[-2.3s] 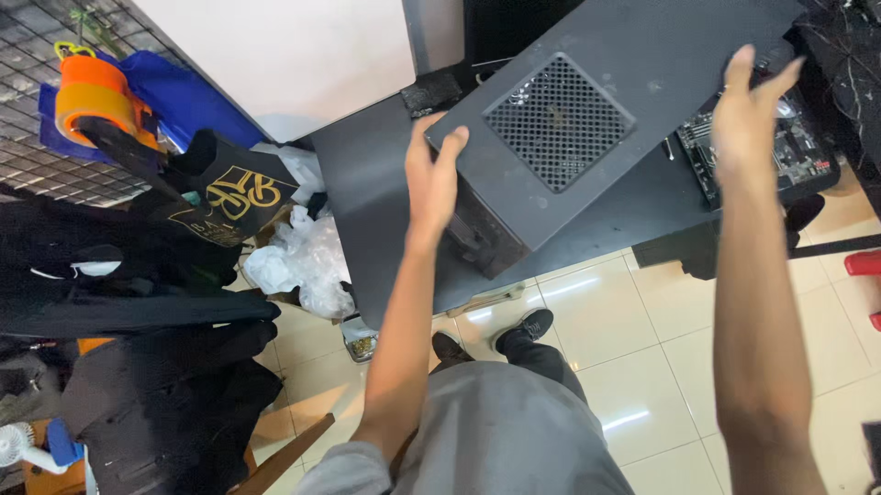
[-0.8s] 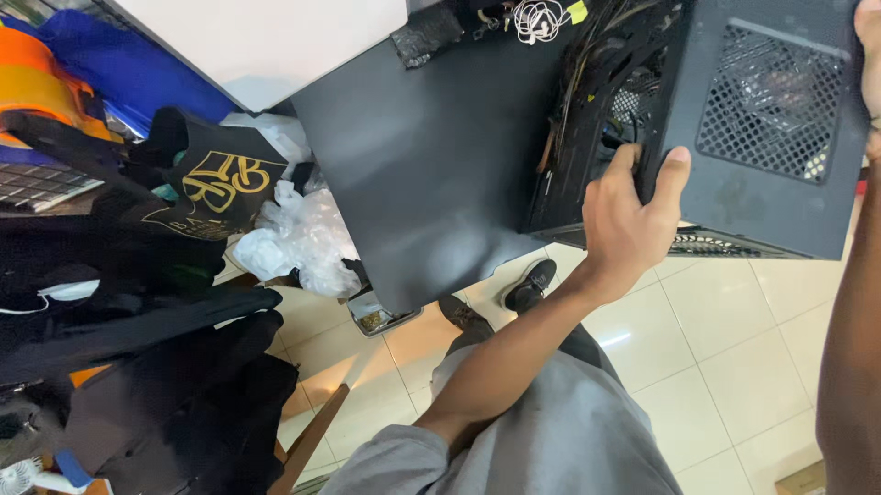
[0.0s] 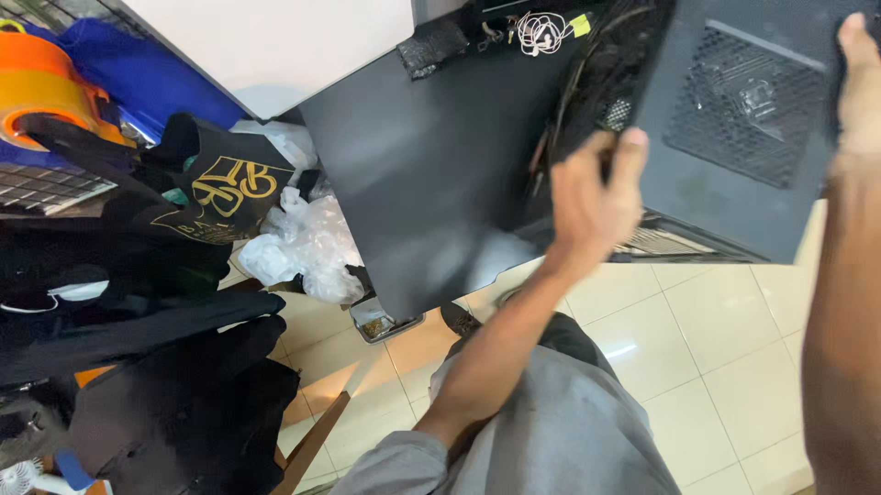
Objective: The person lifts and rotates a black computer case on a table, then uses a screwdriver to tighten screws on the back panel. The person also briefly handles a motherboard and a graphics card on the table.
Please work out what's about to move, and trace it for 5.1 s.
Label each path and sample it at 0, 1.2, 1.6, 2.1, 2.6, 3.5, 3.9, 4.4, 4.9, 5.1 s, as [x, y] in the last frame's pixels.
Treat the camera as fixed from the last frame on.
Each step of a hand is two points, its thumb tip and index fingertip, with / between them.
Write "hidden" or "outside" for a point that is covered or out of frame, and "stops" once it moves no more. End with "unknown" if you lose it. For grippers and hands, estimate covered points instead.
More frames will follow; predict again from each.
black computer case: [716, 131] [719, 24] [690, 9] [654, 34] [649, 50] [697, 64] [717, 65] [732, 51] [715, 62] [721, 68]
left hand: [636, 140]/[627, 176] [627, 193]/[521, 166] [523, 203]/[492, 175] [481, 120]/[463, 105] [499, 144]/[452, 156] [819, 99]/[728, 115] [821, 92]/[742, 116] [844, 88]/[754, 116] [813, 119]/[742, 124] [742, 157]/[699, 147]
right hand: [851, 13]/[817, 18] outside outside outside outside outside outside outside [858, 25]/[852, 46] [828, 99]/[816, 83]

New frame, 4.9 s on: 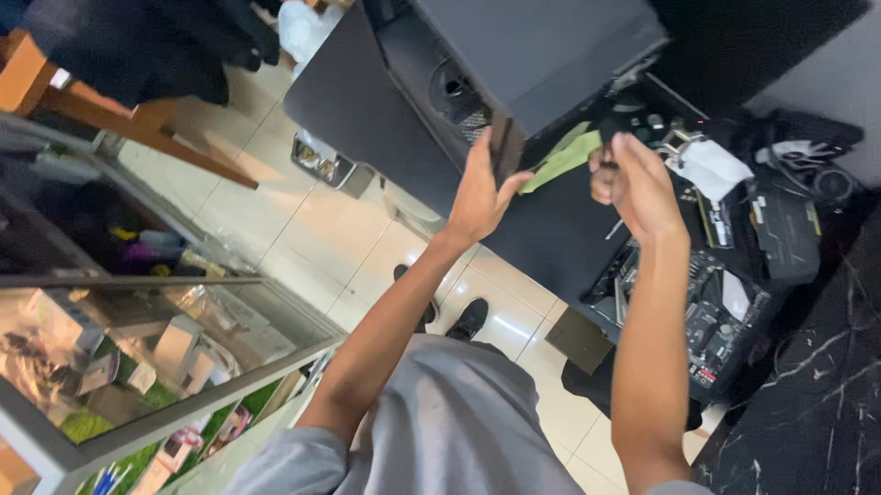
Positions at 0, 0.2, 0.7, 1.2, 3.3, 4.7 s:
black computer case: [516, 62] [519, 75] [497, 61] [487, 42] [486, 38] [502, 20]
left hand: [533, 177]/[491, 126] [481, 162]/[471, 130] outside outside outside [451, 72]/[470, 62]
right hand: [619, 144]/[608, 162] [560, 181]/[575, 175] [478, 136]/[569, 145] [517, 136]/[557, 132] [629, 50]/[712, 41] outside

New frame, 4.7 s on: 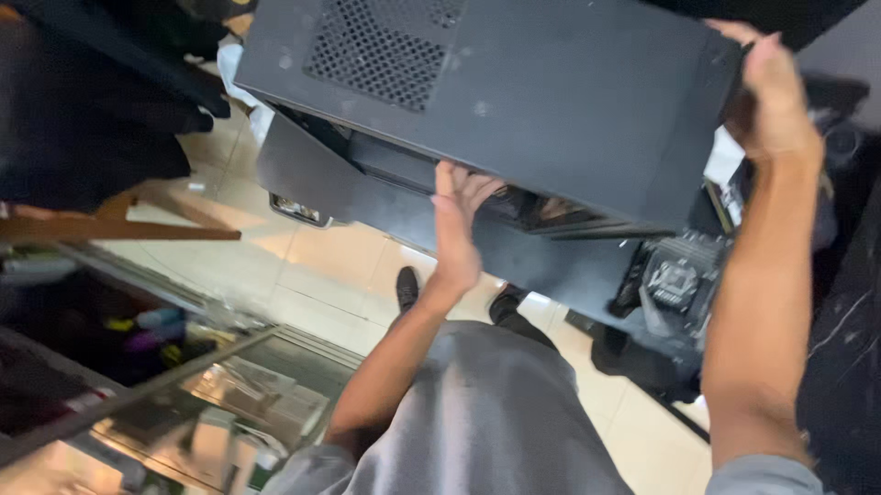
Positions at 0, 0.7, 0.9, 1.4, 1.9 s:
black computer case: [489, 110] [520, 124] [522, 118] [474, 95] [470, 94]
left hand: [450, 194]/[462, 161] [500, 168]/[478, 147] [461, 157]/[422, 151] [402, 109]/[406, 114] [372, 296]/[422, 226]
right hand: [769, 45]/[708, 31] [719, 3]/[665, 50] [701, 53]/[654, 91] [607, 166]/[596, 180] outside

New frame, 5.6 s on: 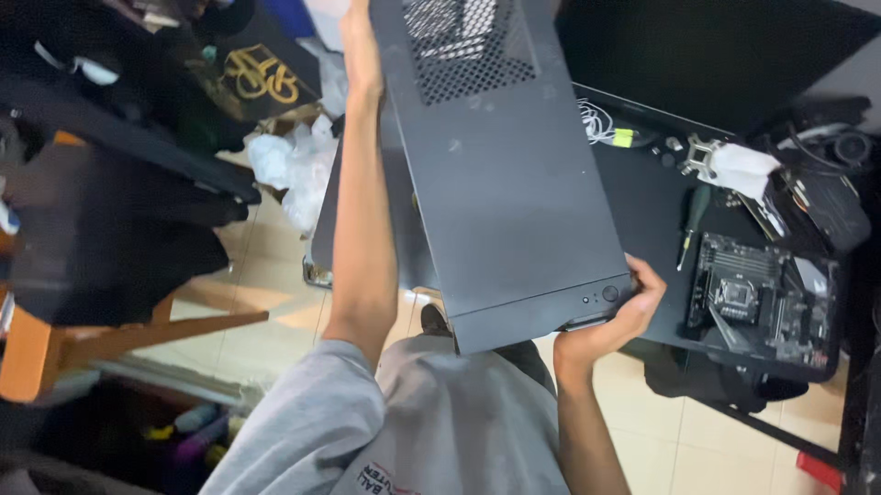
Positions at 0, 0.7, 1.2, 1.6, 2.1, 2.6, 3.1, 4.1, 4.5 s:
black computer case: [498, 172] [575, 123] [541, 129] [570, 161] [506, 205] stops
green-handled screwdriver: [692, 223] [692, 223] [692, 223] [692, 223] [692, 223] [730, 202] [659, 272] [371, 323] [357, 301]
left hand: outside/[367, 12] [391, 147]/[389, 169] [364, 100]/[397, 84] [417, 174]/[419, 155] [545, 299]/[543, 292] [689, 300]/[682, 297] [665, 275]/[630, 257] [360, 339]/[357, 315] [347, 327]/[346, 303]
right hand: [651, 308]/[625, 268] [830, 1]/[770, 24] [834, 167]/[796, 136] [876, 139]/[847, 103] [767, 229]/[749, 224] [699, 222]/[737, 205] [672, 278]/[667, 270] [402, 305]/[406, 300] [380, 280]/[376, 274]

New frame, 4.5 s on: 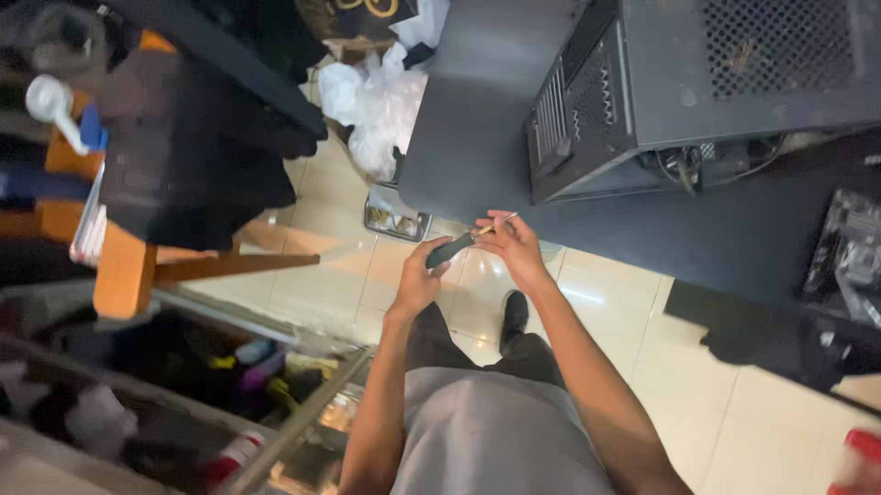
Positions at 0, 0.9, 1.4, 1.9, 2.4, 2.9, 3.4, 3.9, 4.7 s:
green-handled screwdriver: [464, 241] [472, 189] [466, 194] [469, 201] [478, 199] [479, 202] [478, 203] stops
left hand: [451, 266]/[451, 241] [451, 207]/[458, 190] [446, 210]/[450, 198] [443, 212]/[447, 201] [452, 212]/[456, 202] [453, 206]/[458, 206] [455, 214]/[458, 198] [455, 211]/[456, 199] [451, 207]/[447, 197]
right hand: [497, 218]/[489, 212] [474, 190]/[493, 176] [474, 191]/[492, 177] [479, 197]/[491, 187] [489, 196]/[497, 187] [481, 204]/[491, 197] [473, 211]/[482, 187] [475, 203]/[486, 186] [478, 191]/[488, 188]

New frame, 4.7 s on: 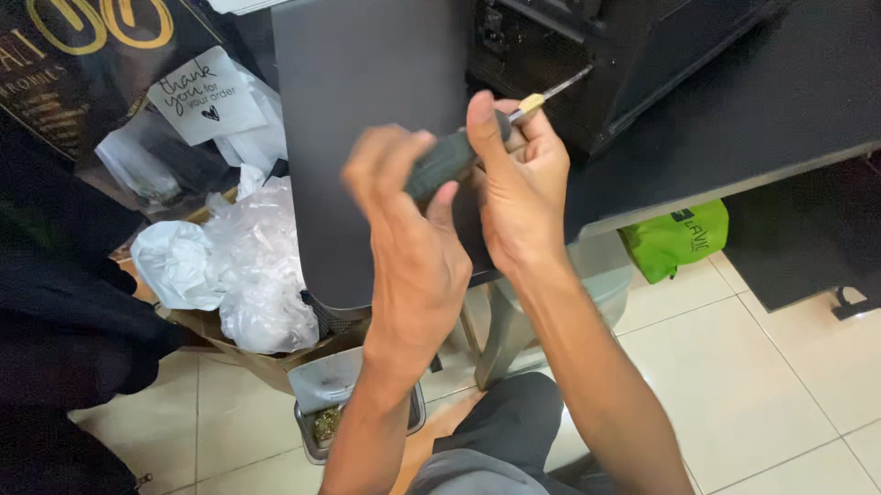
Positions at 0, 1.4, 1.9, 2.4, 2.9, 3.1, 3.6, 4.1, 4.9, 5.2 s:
green-handled screwdriver: [482, 138] [484, 142] [480, 151] [483, 147] [487, 142] [521, 114] [492, 157] [466, 195] [487, 184] [474, 172]
left hand: [444, 180]/[420, 139] [465, 187]/[426, 153] [452, 197]/[408, 147] [452, 201]/[421, 170] [445, 145]/[418, 158] [530, 110]/[512, 100] [594, 77]/[578, 80] [575, 53]/[564, 69] [458, 130]/[452, 132] [454, 152]/[446, 124]
right hand: [483, 108]/[493, 122] [493, 130]/[482, 128] [486, 125]/[493, 129] [487, 144]/[478, 124] [477, 149]/[476, 125] [469, 156]/[487, 112] [475, 161]/[495, 137] [464, 164]/[485, 142] [461, 204]/[483, 181] [449, 192]/[465, 165]

